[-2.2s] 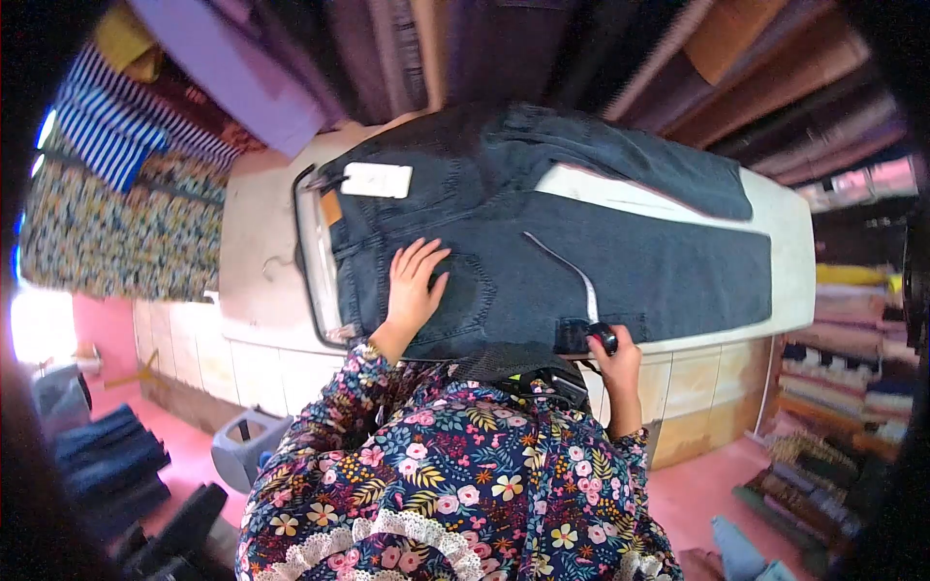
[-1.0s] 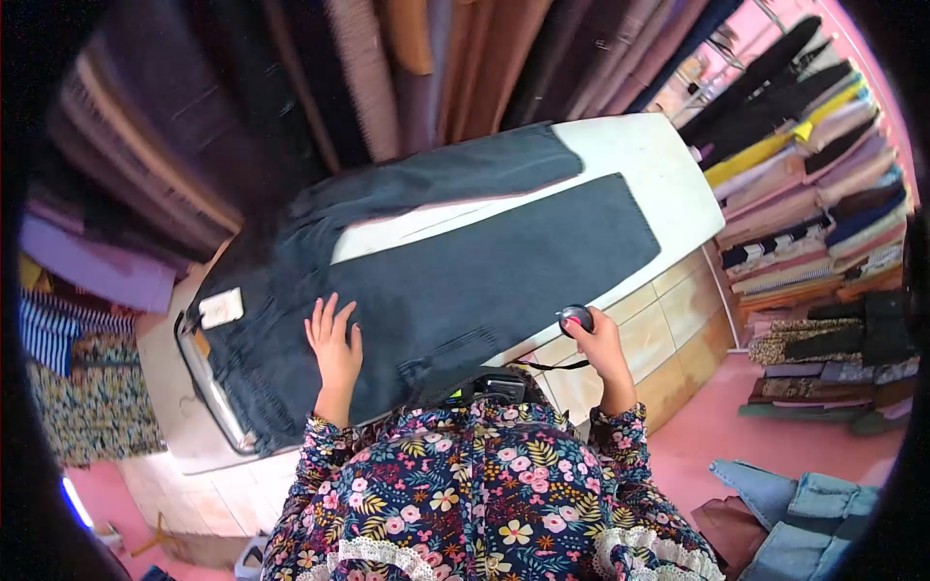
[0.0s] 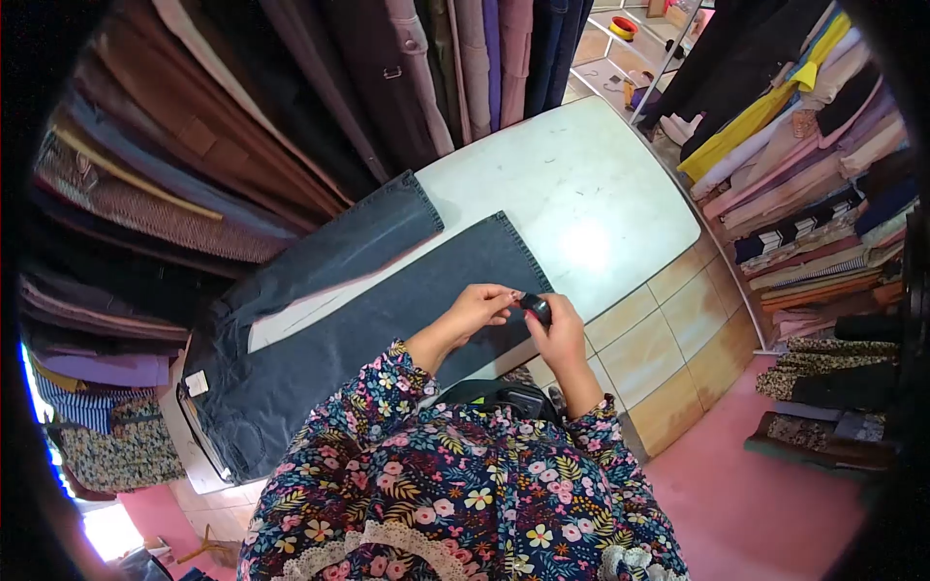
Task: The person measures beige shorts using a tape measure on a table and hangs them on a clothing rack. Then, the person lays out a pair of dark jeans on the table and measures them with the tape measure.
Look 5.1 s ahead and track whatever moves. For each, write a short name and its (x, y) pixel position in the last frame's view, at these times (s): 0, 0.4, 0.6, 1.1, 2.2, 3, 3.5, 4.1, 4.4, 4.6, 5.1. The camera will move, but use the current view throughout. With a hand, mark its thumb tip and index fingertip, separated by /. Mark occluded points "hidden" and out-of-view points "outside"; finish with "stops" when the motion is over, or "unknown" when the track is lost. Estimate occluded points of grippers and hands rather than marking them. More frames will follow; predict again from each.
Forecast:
black retractable tape measure: (536, 308) (525, 277) (523, 261) (522, 260) (560, 310) (573, 336) (572, 331) (538, 302) (546, 288) (548, 290) (313, 372)
left hand: (512, 294)/(521, 294) (506, 246)/(502, 247) (496, 224)/(493, 223) (496, 231)/(498, 221) (495, 236)/(501, 220) unknown
right hand: (530, 312)/(539, 298) (520, 278)/(533, 271) (518, 262)/(531, 257) (516, 261)/(531, 258) (554, 313)/(569, 310) (566, 339)/(576, 329) (565, 337)/(576, 327) (530, 306)/(541, 292) (537, 288)/(545, 284) (540, 289)/(545, 287) (306, 377)/(312, 369)

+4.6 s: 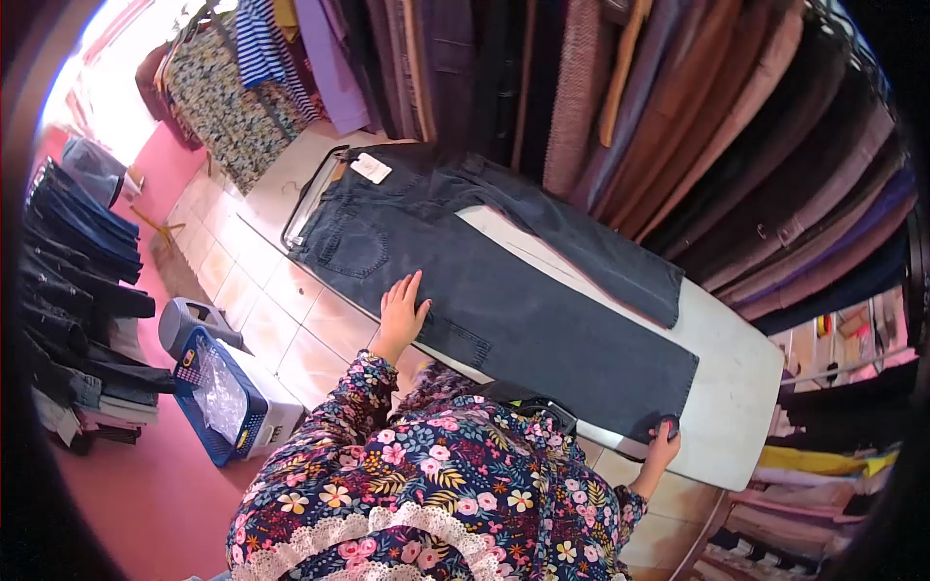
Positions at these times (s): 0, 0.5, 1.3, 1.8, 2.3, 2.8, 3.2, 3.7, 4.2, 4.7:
black retractable tape measure: (666, 426) (528, 304) (374, 258) (360, 244) (358, 243) (361, 244) (379, 252) (405, 266) (425, 279) (446, 294)
left hand: (426, 303)/(417, 273) (333, 260)/(325, 236) (350, 249)/(352, 251) (318, 227)/(317, 226) (324, 246)/(318, 229) (324, 248)/(319, 230) (324, 248)/(319, 229) (324, 248)/(321, 228) stops
right hand: (665, 420)/(664, 422) (520, 300)/(523, 299) (363, 260)/(375, 250) (353, 249)/(366, 239) (353, 248)/(366, 239) (356, 250)/(367, 240) (376, 257)/(387, 248) (402, 271)/(413, 264) (424, 286)/(435, 279) (445, 302)/(457, 296)

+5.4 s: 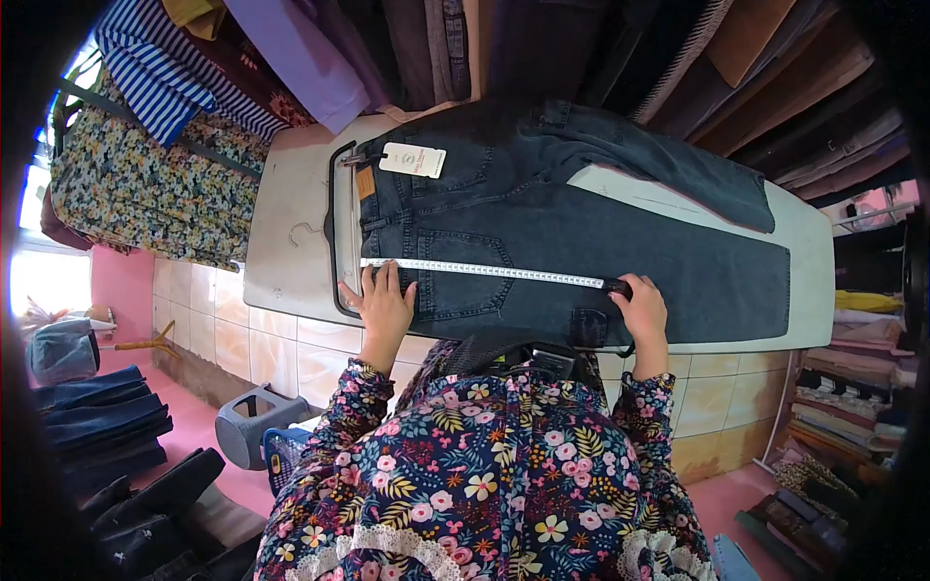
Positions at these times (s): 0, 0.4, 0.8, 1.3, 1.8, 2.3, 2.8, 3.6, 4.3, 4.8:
black retractable tape measure: (618, 288) (634, 288) (660, 285) (669, 281) (684, 283) (712, 289) (738, 289) (765, 288) (782, 291) (795, 291)
left hand: (412, 285)/(394, 264) (410, 285)/(397, 264) (427, 287)/(409, 262) (431, 288)/(426, 265) (442, 286)/(439, 261) (451, 285)/(445, 264) (461, 287)/(449, 261) unknown
right hand: (615, 295)/(623, 282) (632, 295)/(639, 284) (654, 293)/(661, 282) (663, 289)/(670, 278) (678, 290)/(685, 279) (705, 296)/(712, 284) (729, 295)/(735, 283) (760, 294)/(764, 283) (779, 298)/(782, 287) (781, 298)/(782, 287)

